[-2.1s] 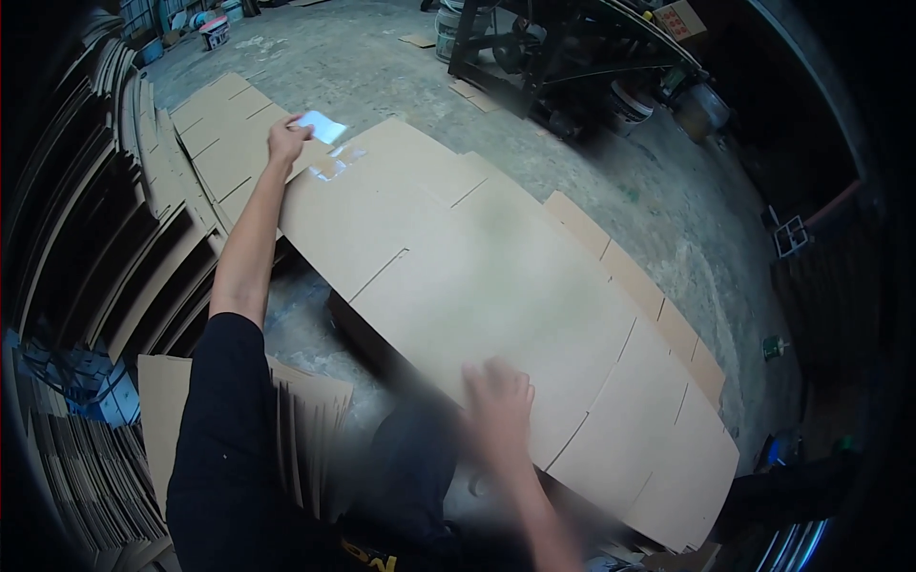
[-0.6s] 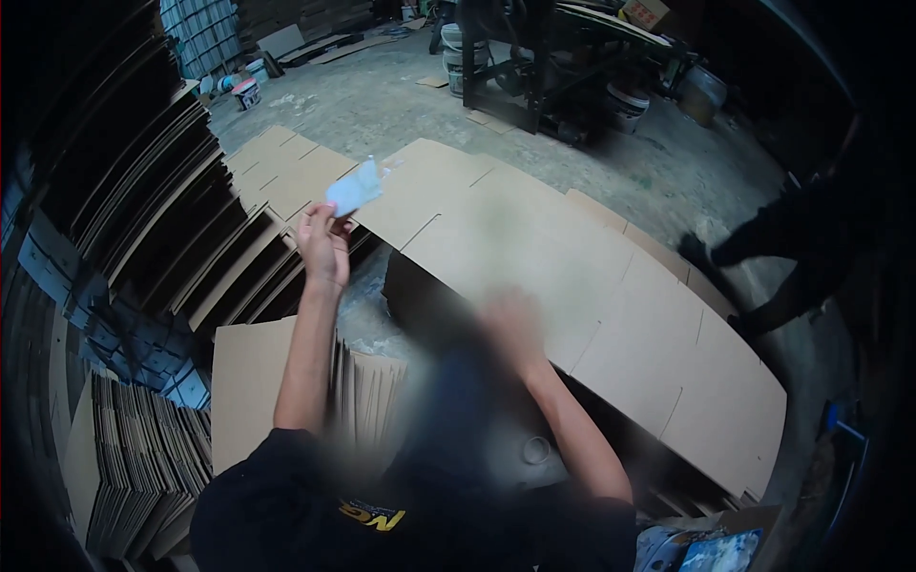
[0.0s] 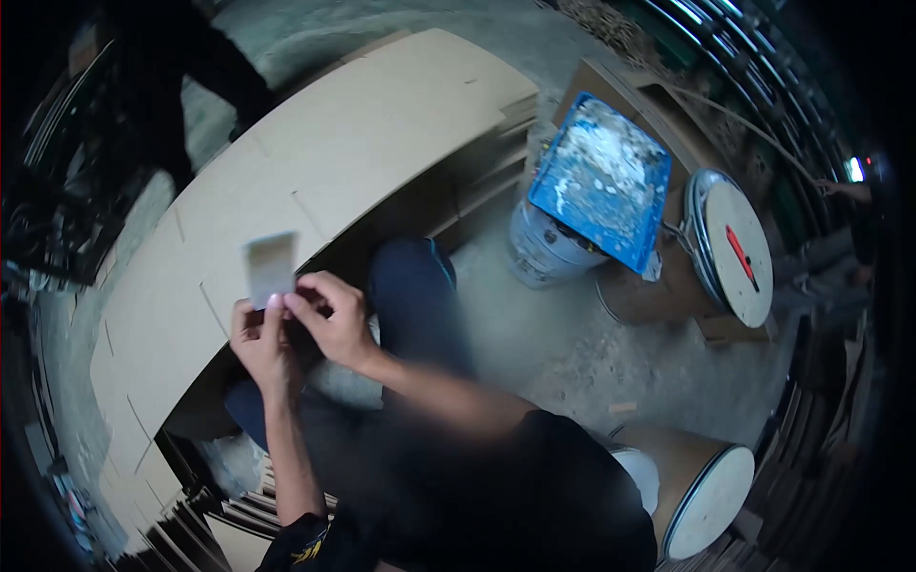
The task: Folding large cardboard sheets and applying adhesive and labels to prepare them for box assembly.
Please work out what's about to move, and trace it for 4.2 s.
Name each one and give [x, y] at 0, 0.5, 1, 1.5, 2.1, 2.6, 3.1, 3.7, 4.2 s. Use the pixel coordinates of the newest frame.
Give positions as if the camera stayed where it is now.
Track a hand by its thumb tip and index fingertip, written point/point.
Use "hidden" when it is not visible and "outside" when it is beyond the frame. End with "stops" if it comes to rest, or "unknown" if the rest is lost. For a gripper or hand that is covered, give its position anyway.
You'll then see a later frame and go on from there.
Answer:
small white glue spreader card: [270, 269] [576, 210] [642, 274] stops
large slotted cardboard sheet: [265, 207] [265, 207] [265, 207] [288, 206] [169, 338] [181, 321] [201, 298] [216, 271] [205, 282]
left hand: [270, 300]/[266, 304] [340, 259]/[333, 247] [225, 298]/[221, 291] [262, 328]/[251, 302] [359, 305]/[355, 288] [179, 423]/[181, 428] [196, 401]/[185, 384] [198, 402]/[194, 369] [202, 396]/[199, 364]
right hand: [291, 300]/[296, 294] [568, 234]/[562, 235] [589, 256]/[567, 261] [487, 127]/[508, 107] [227, 236]/[199, 231] [306, 288]/[282, 283] [305, 290]/[290, 282] [305, 187]/[309, 155] [353, 122]/[352, 102]

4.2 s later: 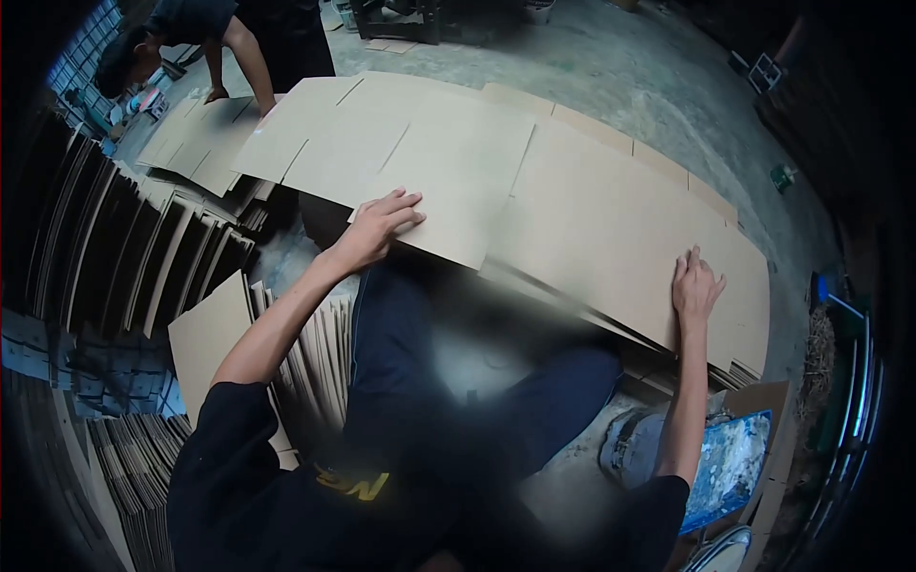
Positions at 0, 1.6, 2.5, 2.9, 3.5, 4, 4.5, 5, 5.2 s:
large slotted cardboard sheet: [501, 193] [516, 208] [518, 206] [513, 209] [517, 204] [504, 208] [503, 208] [505, 214] [512, 219]
left hand: [382, 233]/[417, 219] [406, 257]/[435, 215] [425, 270]/[449, 232] [423, 268]/[446, 234] [424, 265]/[444, 233] [427, 205]/[434, 177] [395, 135]/[396, 137] [400, 141]/[397, 139] [432, 187]/[438, 166]
right hand: [684, 260]/[696, 246] [486, 286]/[487, 263] [495, 288]/[495, 265] [494, 288]/[494, 267] [500, 224]/[514, 208] [500, 185]/[550, 156] [494, 186]/[544, 156] unknown

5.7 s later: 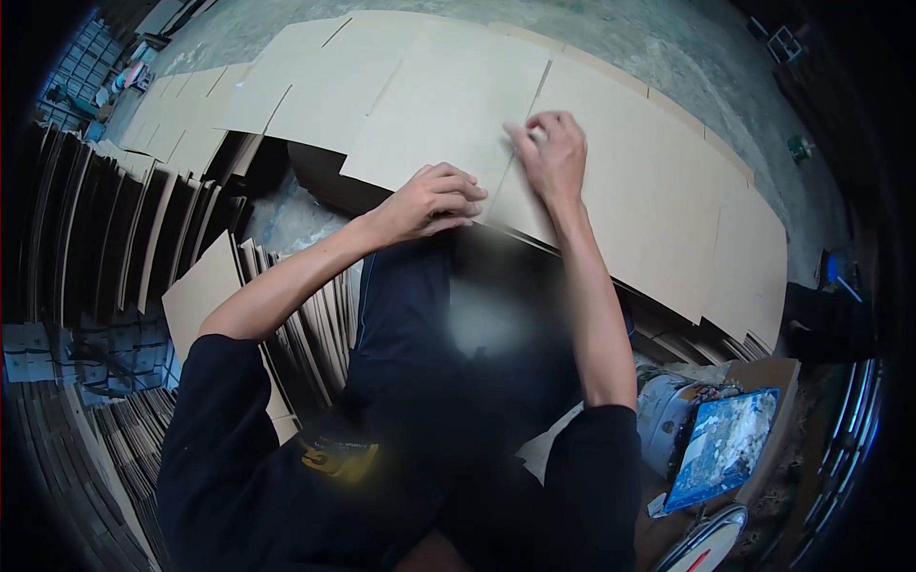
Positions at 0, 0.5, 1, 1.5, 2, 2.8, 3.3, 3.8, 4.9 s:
left hand: [465, 222]/[475, 208] [468, 222]/[470, 207] [464, 221]/[477, 210] [473, 225]/[487, 212] [478, 223]/[499, 205] [482, 226]/[499, 208] [484, 226]/[502, 209] [485, 229]/[502, 212] [466, 216]/[467, 213]
right hand: [511, 136]/[534, 129] [511, 236]/[498, 215] [504, 237]/[498, 216] [504, 235]/[499, 220] [514, 208]/[519, 190] [513, 122]/[528, 123] [533, 113]/[542, 112] [523, 107]/[550, 109] [505, 228]/[502, 217]

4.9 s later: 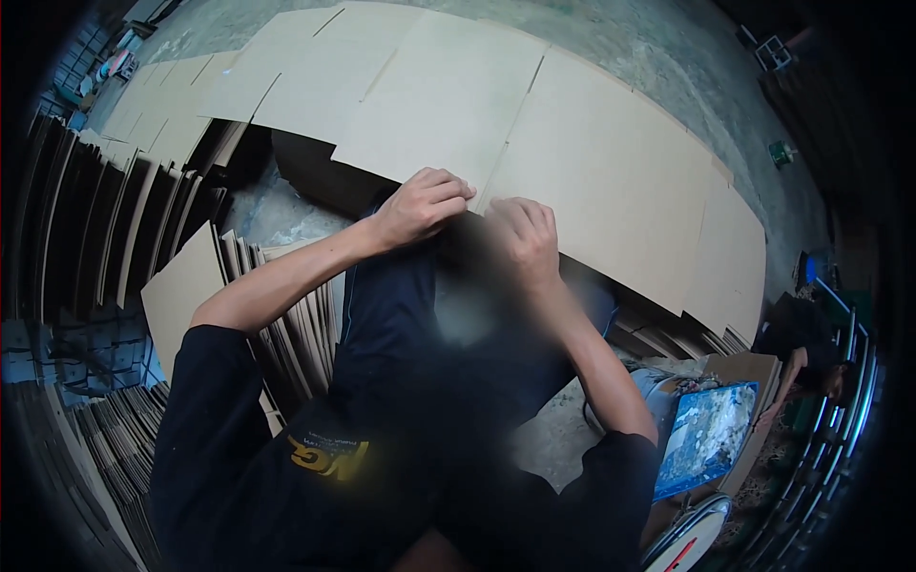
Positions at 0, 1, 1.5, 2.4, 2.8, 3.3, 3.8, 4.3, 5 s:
large slotted cardboard sheet: [515, 136] [640, 156] hidden [121, 373] [175, 397] [176, 380] [198, 382] [191, 388] [202, 382]
left hand: [458, 212]/[460, 208] [485, 154]/[502, 141] [284, 4]/outside [58, 339]/[61, 329] [128, 359]/[116, 345] [169, 328]/[144, 312] [186, 323]/[150, 305] [189, 321]/[179, 307] [221, 332]/[188, 300]
right hand: [497, 225]/[495, 213] [549, 166]/[543, 147] unknown

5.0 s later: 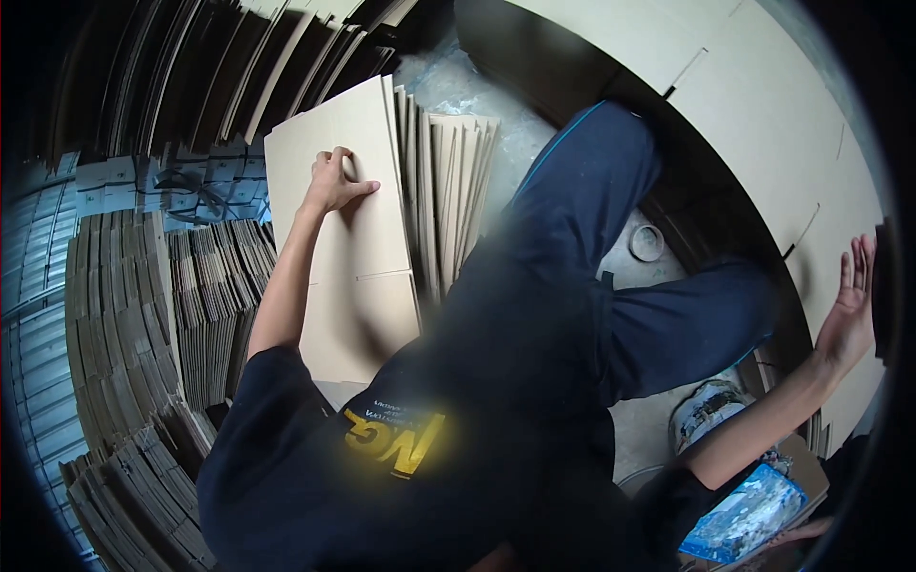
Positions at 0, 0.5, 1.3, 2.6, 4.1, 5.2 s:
small white glue spreader card: hidden hidden hidden hidden [743, 132] [510, 14]
large slotted cardboard sheet: [348, 229] [352, 166] stops
large slotted cardboard sheet: [744, 100] [744, 100] [718, 92] [751, 127] [720, 83] [668, 91]
left hand: [377, 188]/[348, 153] [438, 75]/[435, 41] [740, 243]/[773, 223] [544, 46]/[538, 48] [711, 160]/[735, 154] [497, 13]/[488, 17]
right hand: [875, 271]/[872, 244] [849, 364]/[861, 368] unknown

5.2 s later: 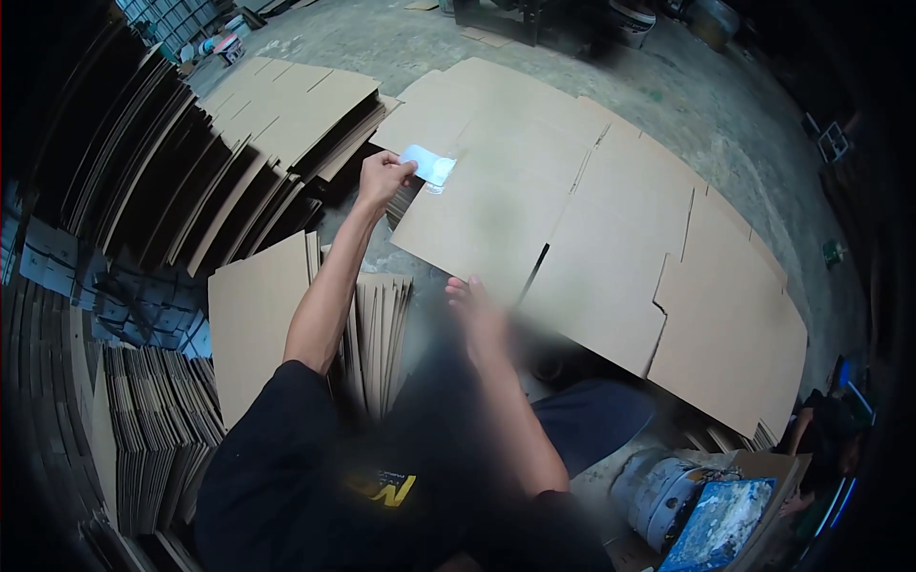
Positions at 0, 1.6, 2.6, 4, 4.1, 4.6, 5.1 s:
small white glue spreader card: [426, 164] [358, 127] [659, 373] outside stops
large slotted cardboard sheet: [565, 229] [580, 222] [716, 315] [657, 251] [654, 251] [661, 262] [651, 252]
left hand: [416, 164]/[408, 167] [344, 135]/[338, 140] [629, 364]/[653, 347] [576, 279]/[600, 266] [575, 283]/[600, 273] [571, 286]/[611, 275] [576, 285]/[614, 274]
right hand: [476, 275]/[459, 279] [479, 255]/[461, 260] [668, 410]/[682, 400] [621, 331]/[646, 302] [622, 330]/[647, 301] [733, 340]/[757, 337] [728, 337]/[750, 327]

